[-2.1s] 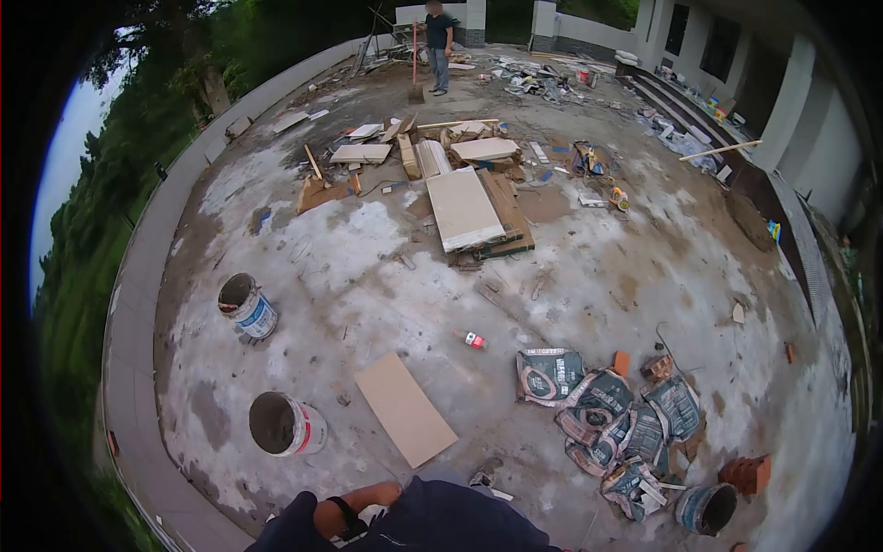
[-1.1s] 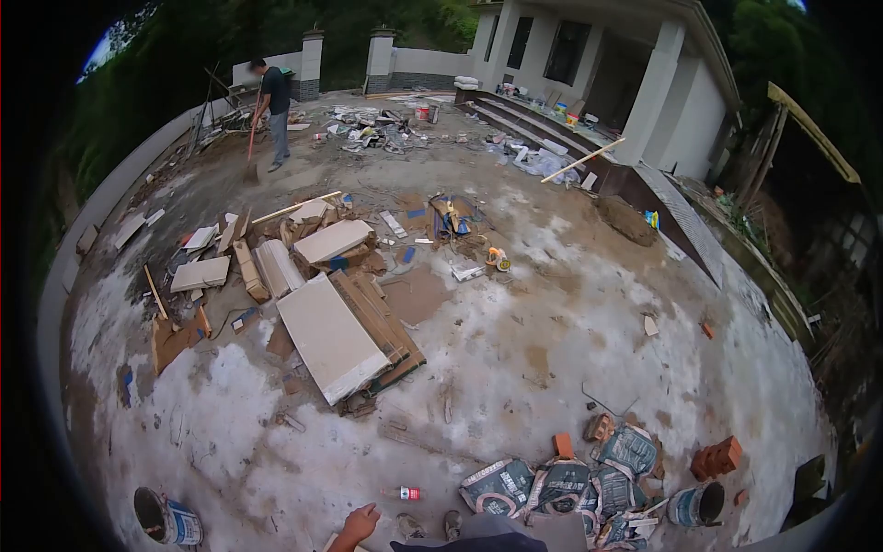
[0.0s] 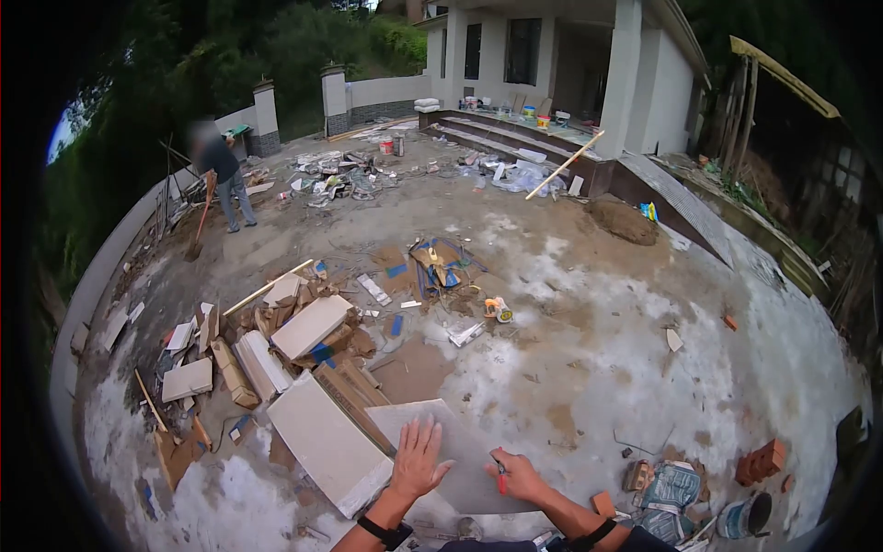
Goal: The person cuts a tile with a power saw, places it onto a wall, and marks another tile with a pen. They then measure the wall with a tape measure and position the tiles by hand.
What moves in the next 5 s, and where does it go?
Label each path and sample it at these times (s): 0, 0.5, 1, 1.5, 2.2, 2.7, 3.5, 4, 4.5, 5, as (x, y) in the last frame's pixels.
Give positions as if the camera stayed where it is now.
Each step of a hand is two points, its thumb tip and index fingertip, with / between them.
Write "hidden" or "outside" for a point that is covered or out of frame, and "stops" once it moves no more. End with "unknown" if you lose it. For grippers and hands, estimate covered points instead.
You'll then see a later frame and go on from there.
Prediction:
large speckled white tile: (444, 458) (347, 430) (338, 425) (317, 388) (353, 368) (305, 397) (269, 399) (262, 380) (260, 387) (265, 419)
red marker pen: (499, 476) (415, 470) (408, 482) (376, 438) (425, 380) (392, 410) (237, 452) (252, 431) (360, 378) (329, 381)
left hand: (449, 464)/(433, 429) (343, 410)/(316, 365) (258, 371)/(253, 360) (358, 462)/(339, 415) (278, 487)/(298, 487) (252, 439)/(293, 440) (268, 435)/(304, 432) (229, 425)/(268, 412) (219, 434)/(257, 421) (224, 455)/(262, 445)
right hand: (485, 471)/(496, 468) (389, 459)/(400, 453) (382, 467)/(394, 461) (352, 418)/(368, 431) (393, 369)/(418, 360) (359, 391)/(367, 390) (225, 449)/(233, 415) (236, 429)/(250, 388) (341, 366)/(363, 335) (300, 385)/(310, 386)

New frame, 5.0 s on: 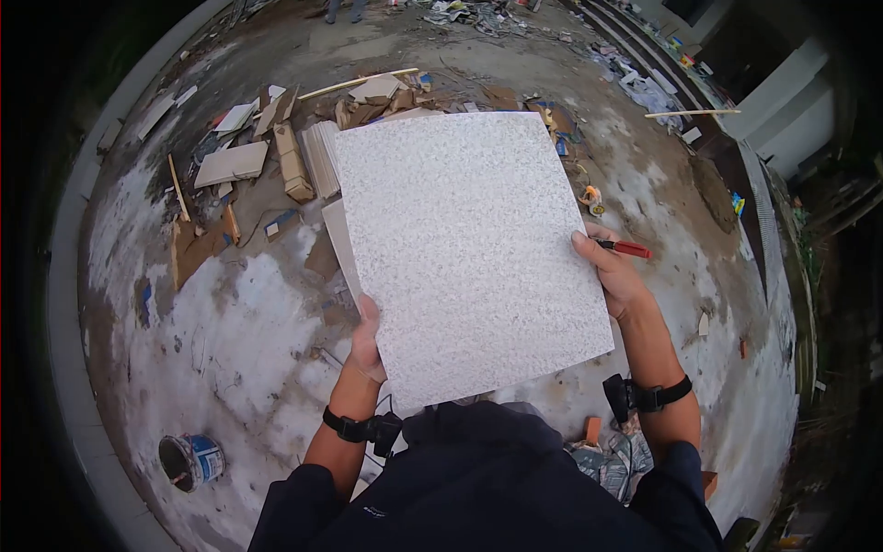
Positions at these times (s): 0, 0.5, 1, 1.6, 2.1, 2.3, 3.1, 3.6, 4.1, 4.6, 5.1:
large speckled white tile: (469, 255) (487, 251) (538, 262) (527, 290) (489, 301) (484, 291) (591, 306) (736, 371) (689, 536) outside outside
red marker pen: (621, 247) (634, 284) (639, 310) (598, 330) (552, 329) (560, 319) (652, 367) (727, 437) outside outside outside
left hand: (360, 296)/(415, 283) (361, 290)/(422, 281) (426, 412)/(431, 417) (397, 358)/(412, 359) (429, 357)/(418, 341) (480, 340)/(466, 298) (598, 314)/(595, 266) (703, 379)/(715, 352) (653, 530)/(676, 523) outside outside
right hand: (577, 234)/(562, 233) (590, 263)/(576, 253) (609, 284)/(602, 278) (576, 307)/(575, 308) (533, 309)/(532, 314) (535, 299)/(532, 303) (638, 341)/(632, 339) (735, 416)/(730, 415) outside outside outside

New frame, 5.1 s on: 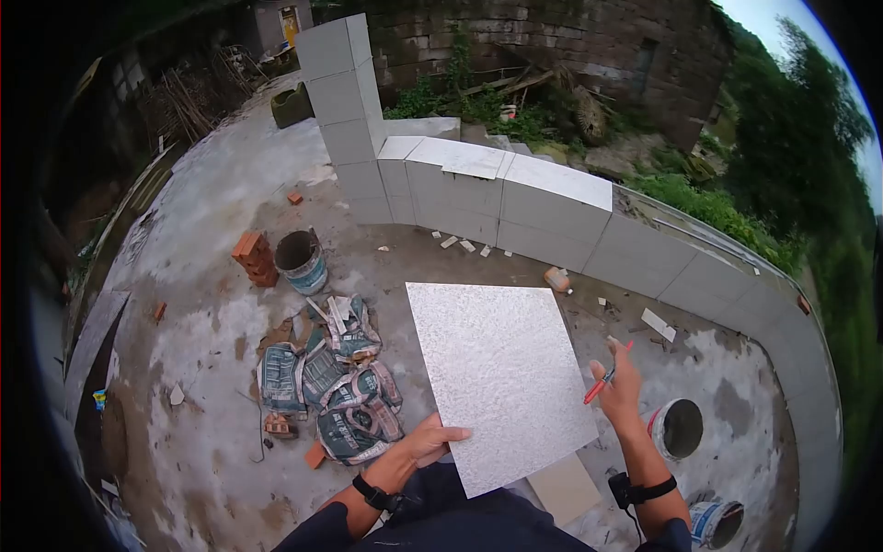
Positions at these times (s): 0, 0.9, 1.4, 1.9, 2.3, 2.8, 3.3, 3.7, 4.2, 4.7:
large speckled white tile: (504, 379) (514, 175) (570, 171) (567, 167) (556, 179) (556, 178) (558, 186) stops
red marker pen: (608, 374) (585, 206) (624, 176) (623, 159) (608, 152) (599, 165) (590, 182) stops
left hand: (470, 432)/(477, 406) (515, 176)/(514, 174) (564, 148)/(563, 134) (548, 127)/(544, 115) (504, 155)/(496, 157) (507, 165)/(508, 167) (520, 180)/(519, 180) (522, 179)/(521, 180) (521, 179)/(521, 182) (520, 187)/(518, 189)
right hand: (584, 369)/(603, 345) (577, 195)/(569, 198) (618, 169)/(614, 174) (617, 152)/(612, 157) (600, 147)/(596, 152) (594, 161)/(593, 168) (589, 179)/(593, 180) stops

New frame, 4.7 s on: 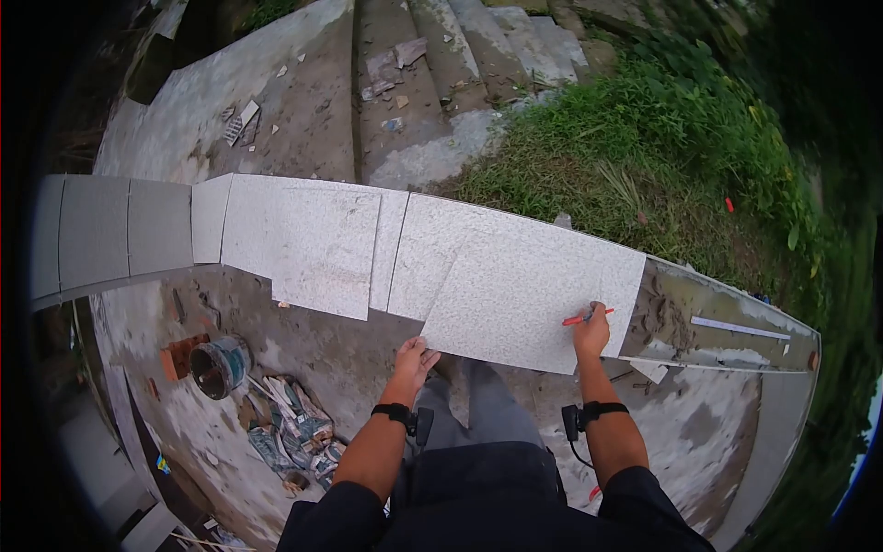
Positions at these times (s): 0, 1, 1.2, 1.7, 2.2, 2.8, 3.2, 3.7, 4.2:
large speckled white tile: (519, 306) (536, 268) stops
red marker pen: (586, 316) (533, 271) (451, 256) (205, 244) (183, 198) (205, 183) stops
left hand: (422, 339)/(421, 337) (260, 375)/(268, 375) (229, 365)/(237, 371) (188, 338)/(193, 333) (182, 287)/(190, 287) (205, 257)/(202, 260) (206, 254)/(210, 256) (208, 260)/(215, 263) (201, 260)/(209, 263)
right hand: (582, 311)/(593, 306) (526, 268)/(532, 257) (446, 252)/(449, 241) (199, 242)/(201, 228) (182, 196)/(181, 186) (206, 182)/(206, 175) stops

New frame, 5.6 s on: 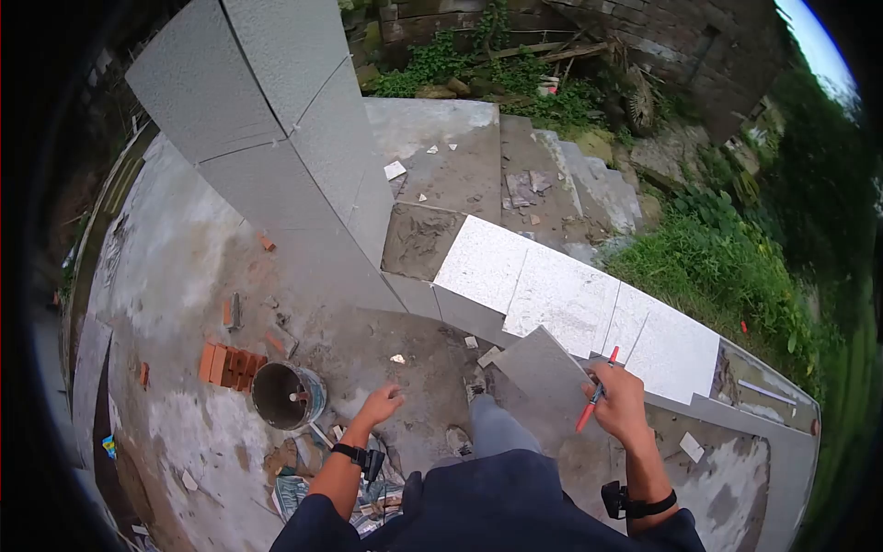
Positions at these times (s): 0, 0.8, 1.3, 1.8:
red marker pen: (596, 391) (661, 501) (638, 489) hidden
small angled cut tile: (544, 370) (664, 485) (639, 476) hidden
left hand: (402, 398)/(398, 388) (542, 479)/(543, 486) (532, 498)/(523, 498) unknown
right hand: (587, 386)/(590, 371) (662, 503)/(665, 499) (638, 493)/(642, 490) unknown

